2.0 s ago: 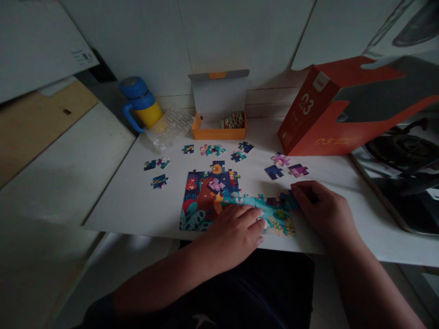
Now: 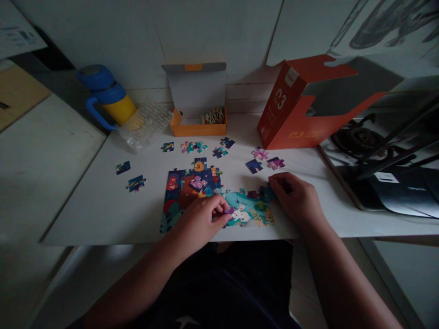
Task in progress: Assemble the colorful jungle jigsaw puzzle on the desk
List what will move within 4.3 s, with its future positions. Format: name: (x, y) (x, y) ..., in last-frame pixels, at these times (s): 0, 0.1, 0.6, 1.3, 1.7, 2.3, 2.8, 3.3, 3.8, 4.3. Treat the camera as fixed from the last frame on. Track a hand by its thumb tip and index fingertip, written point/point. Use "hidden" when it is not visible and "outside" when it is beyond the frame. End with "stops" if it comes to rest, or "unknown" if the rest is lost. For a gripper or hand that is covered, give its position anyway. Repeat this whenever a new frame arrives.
dark teal puzzle piece: (266, 192) (266, 192) (267, 192) (267, 192) (269, 186) (265, 183) (263, 182) (218, 157) (213, 161) (214, 159)
left hand: (230, 217)/(229, 214) (231, 217)/(230, 214) (239, 233)/(241, 217) (245, 236)/(248, 223) (247, 245)/(255, 222) (244, 240)/(252, 226) (247, 242)/(252, 225) stops
right hand: (271, 183)/(271, 182) (271, 183)/(271, 182) (271, 183)/(270, 182) (272, 182)/(271, 181) (273, 178)/(274, 178) (270, 180)/(273, 176) (270, 181)/(272, 175) (226, 156)/(223, 152) (221, 160)/(210, 153) (220, 160)/(214, 149)

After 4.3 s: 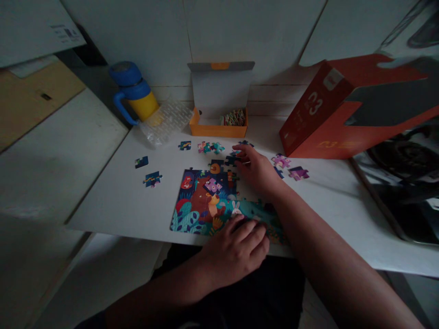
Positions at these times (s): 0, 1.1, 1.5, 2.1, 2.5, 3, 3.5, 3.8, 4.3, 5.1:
dark teal puzzle piece: (232, 162) (233, 163) (231, 164) (230, 166) (230, 166) (230, 167) (225, 168) stops
navy corner puzzle piece: (279, 173) (279, 173) (279, 173) (279, 173) (279, 173) (279, 173) (279, 173) (279, 173) (279, 173) (270, 179)
left hand: (263, 253)/(266, 239) (263, 254)/(266, 240) (263, 253)/(266, 240) (264, 253)/(266, 240) (263, 254)/(265, 240) (264, 255)/(265, 240) (265, 258)/(266, 241) (264, 258)/(267, 239) (269, 254)/(269, 221) (257, 247)/(255, 216)
right hand: (238, 163)/(232, 151) (233, 165)/(228, 158) (231, 165)/(226, 158) (229, 168)/(224, 162) (229, 167)/(225, 163) (234, 167)/(229, 165) (242, 163)/(237, 162) (255, 155)/(252, 156) (301, 150)/(298, 151) (272, 174)/(279, 178)

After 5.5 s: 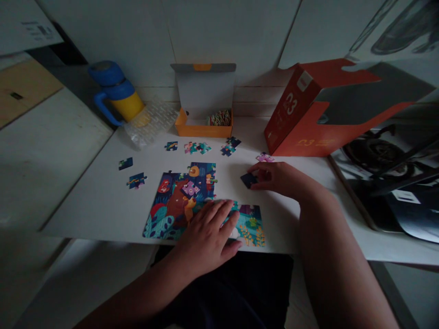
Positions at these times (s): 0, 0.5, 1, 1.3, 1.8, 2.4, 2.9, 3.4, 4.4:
navy corner puzzle piece: (249, 180) (252, 183) (223, 187) (184, 158) (170, 167) stops
pink puzzle piece: (264, 158) (264, 158) (264, 158) (264, 158) (264, 158) (264, 158) (266, 159) (267, 160) (238, 189)
left hand: (240, 244)/(238, 215) (240, 243)/(238, 215) (219, 193)/(219, 187) (185, 166)/(185, 156) (169, 164)/(168, 162) (170, 165)/(171, 162) (173, 169)/(172, 162) stops
right hand: (253, 185)/(250, 173) (252, 190)/(256, 179) (226, 196)/(231, 186) (228, 188)/(230, 183) (228, 188)/(231, 187) (229, 187)/(232, 188) (244, 168)/(248, 170) (263, 162)/(274, 162) (240, 186)/(245, 182)

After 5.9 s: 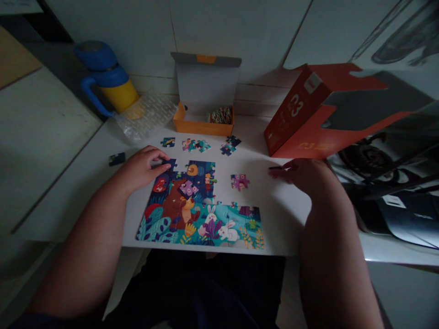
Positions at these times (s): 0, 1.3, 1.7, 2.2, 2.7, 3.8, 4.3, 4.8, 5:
dark magenta puzzle piece: (277, 172) (260, 183) (257, 197) (252, 199) stops
right hand: (272, 171)/(284, 173) (256, 181)/(258, 176) (254, 192)/(256, 189) (251, 195)/(255, 192) (252, 200)/(254, 192) (240, 184)/(243, 177) (240, 181)/(244, 176) (248, 201)/(240, 180) (247, 201)/(239, 180)

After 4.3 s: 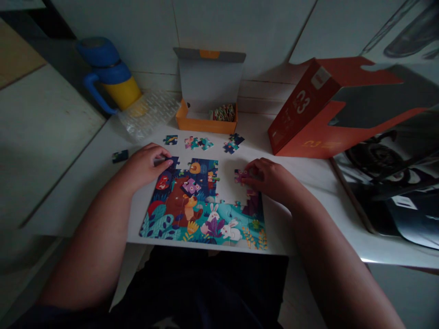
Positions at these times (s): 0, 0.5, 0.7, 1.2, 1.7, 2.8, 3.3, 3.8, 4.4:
pink puzzle piece: (242, 176) (243, 178) (242, 178) (243, 177) (242, 177) (255, 161) hidden hidden hidden
blue puzzle piece with orange streak: hidden (133, 177) (133, 177) (131, 175) (133, 175) (219, 160) (231, 168) (238, 167) (241, 168)
right hand: (244, 179)/(248, 175) (252, 200)/(244, 179) (251, 200)/(243, 179) (248, 187)/(245, 175) (246, 183)/(247, 175) (259, 166)/(262, 164) (238, 170)/(238, 168) (245, 168)/(245, 164) (248, 168)/(247, 164)

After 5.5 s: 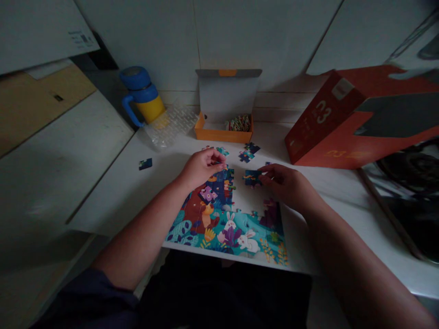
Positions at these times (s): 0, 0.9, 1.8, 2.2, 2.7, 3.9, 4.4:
dark puzzle piece with yellow streak: (218, 164) (237, 177) (241, 176) stops
left hand: (225, 167)/(222, 162) (236, 180)/(244, 170) (237, 182)/(238, 177) (239, 184)/(244, 173) stops

